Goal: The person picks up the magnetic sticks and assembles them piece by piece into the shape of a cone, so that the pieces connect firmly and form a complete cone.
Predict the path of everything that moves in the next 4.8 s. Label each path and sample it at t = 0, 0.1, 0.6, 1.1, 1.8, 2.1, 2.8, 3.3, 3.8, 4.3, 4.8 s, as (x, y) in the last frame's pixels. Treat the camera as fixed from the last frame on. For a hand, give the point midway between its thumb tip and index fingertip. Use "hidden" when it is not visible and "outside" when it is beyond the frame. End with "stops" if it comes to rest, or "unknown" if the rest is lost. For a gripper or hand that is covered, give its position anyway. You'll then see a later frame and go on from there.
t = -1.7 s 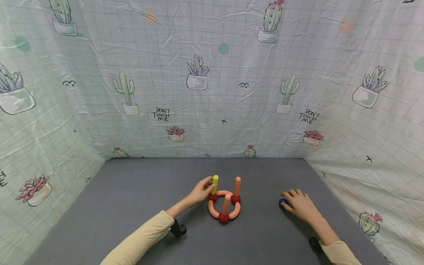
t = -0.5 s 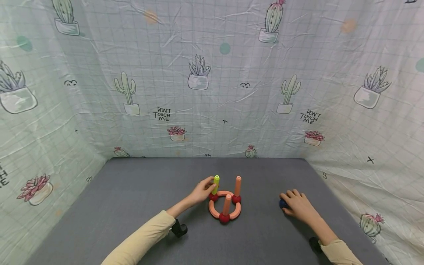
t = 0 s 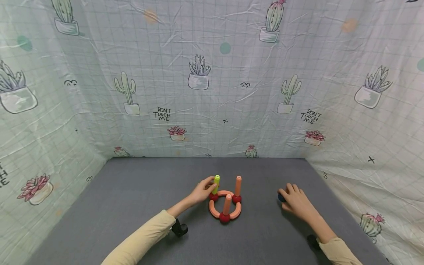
blue magnetic ball: (282, 197) (280, 195) (271, 186) (259, 180) (242, 176) (235, 175) (225, 176) stops
left hand: (217, 183) (217, 183) (217, 183) (217, 183) (217, 180) (218, 180) (220, 182) (220, 184) (220, 178) stops
right hand: (279, 198) (276, 196) (267, 187) (254, 180) (239, 179) (232, 178) (223, 179) (221, 180) (221, 179) (224, 181) (227, 186)

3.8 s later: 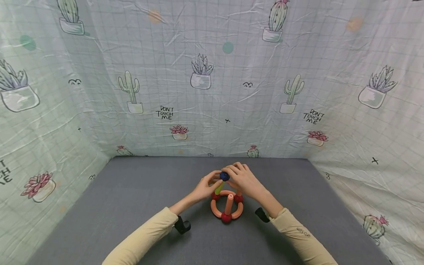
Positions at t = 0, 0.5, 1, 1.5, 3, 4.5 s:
blue magnetic ball: (225, 176) (226, 177) (225, 176) (226, 176) (226, 177) (229, 183)
right hand: (223, 178) (227, 180) (230, 186) (230, 195) (226, 198) (227, 196)

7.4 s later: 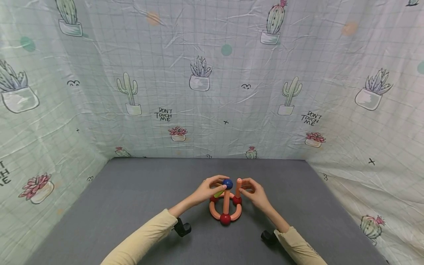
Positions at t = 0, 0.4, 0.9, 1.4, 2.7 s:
right hand: (239, 186) (238, 187) (237, 189) (234, 190) (231, 192)

